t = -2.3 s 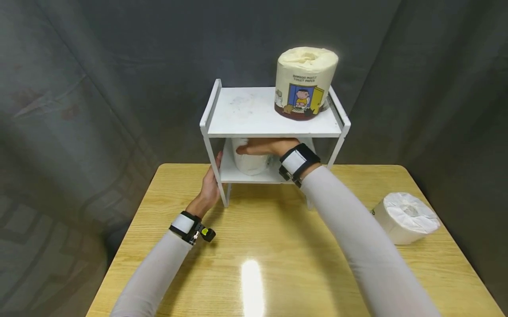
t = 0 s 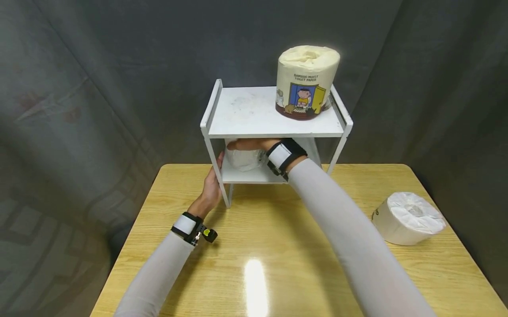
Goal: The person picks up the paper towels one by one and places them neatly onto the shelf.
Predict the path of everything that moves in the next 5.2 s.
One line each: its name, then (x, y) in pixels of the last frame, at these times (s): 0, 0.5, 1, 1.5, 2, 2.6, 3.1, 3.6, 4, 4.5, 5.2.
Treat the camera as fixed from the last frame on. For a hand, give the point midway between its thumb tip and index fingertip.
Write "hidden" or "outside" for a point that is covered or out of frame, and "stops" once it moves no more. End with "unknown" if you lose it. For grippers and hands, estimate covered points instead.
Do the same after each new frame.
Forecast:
right hand: (229, 135) (228, 134) (232, 134) (240, 144) (240, 139) (249, 146) (253, 159) (255, 172) (261, 192) (277, 215) (310, 229)

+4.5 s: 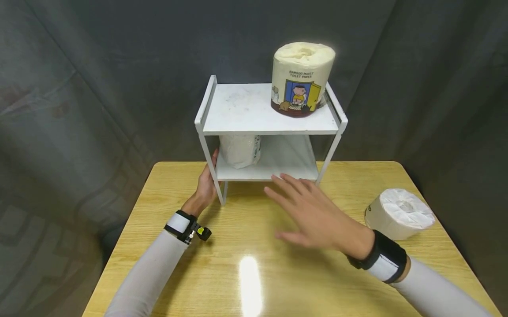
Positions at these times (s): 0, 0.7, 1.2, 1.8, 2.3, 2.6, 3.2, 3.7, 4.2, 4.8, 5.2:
right hand: (273, 213) (305, 226) (331, 222) (349, 216) (361, 208) (367, 205) (382, 201) (386, 201) stops

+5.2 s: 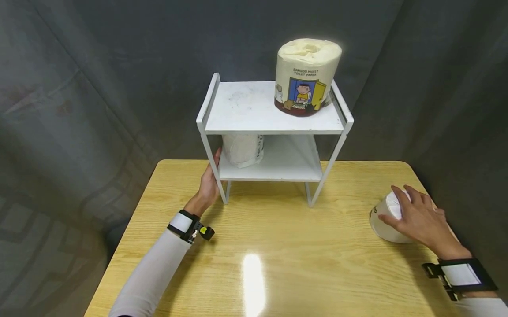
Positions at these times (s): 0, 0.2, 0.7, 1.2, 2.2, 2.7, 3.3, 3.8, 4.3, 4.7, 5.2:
white wrapped paper roll: (404, 216) (404, 216) (402, 219) (399, 222) (399, 223) (399, 223) (399, 220) (397, 225) (384, 228) (372, 227) (363, 227)
right hand: (393, 203) (393, 205) (393, 209) (391, 213) (392, 213) (391, 213) (391, 211) (388, 214) (375, 218) (364, 218) (352, 220)

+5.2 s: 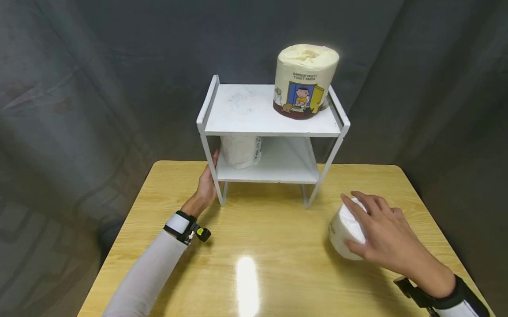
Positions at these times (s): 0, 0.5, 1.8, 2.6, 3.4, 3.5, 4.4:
white wrapped paper roll: (359, 227) (348, 228) (310, 206) (290, 173) (290, 161) (290, 161) hidden
right hand: (348, 221) (336, 222) (298, 203) (278, 167) (281, 158) (285, 162) unknown

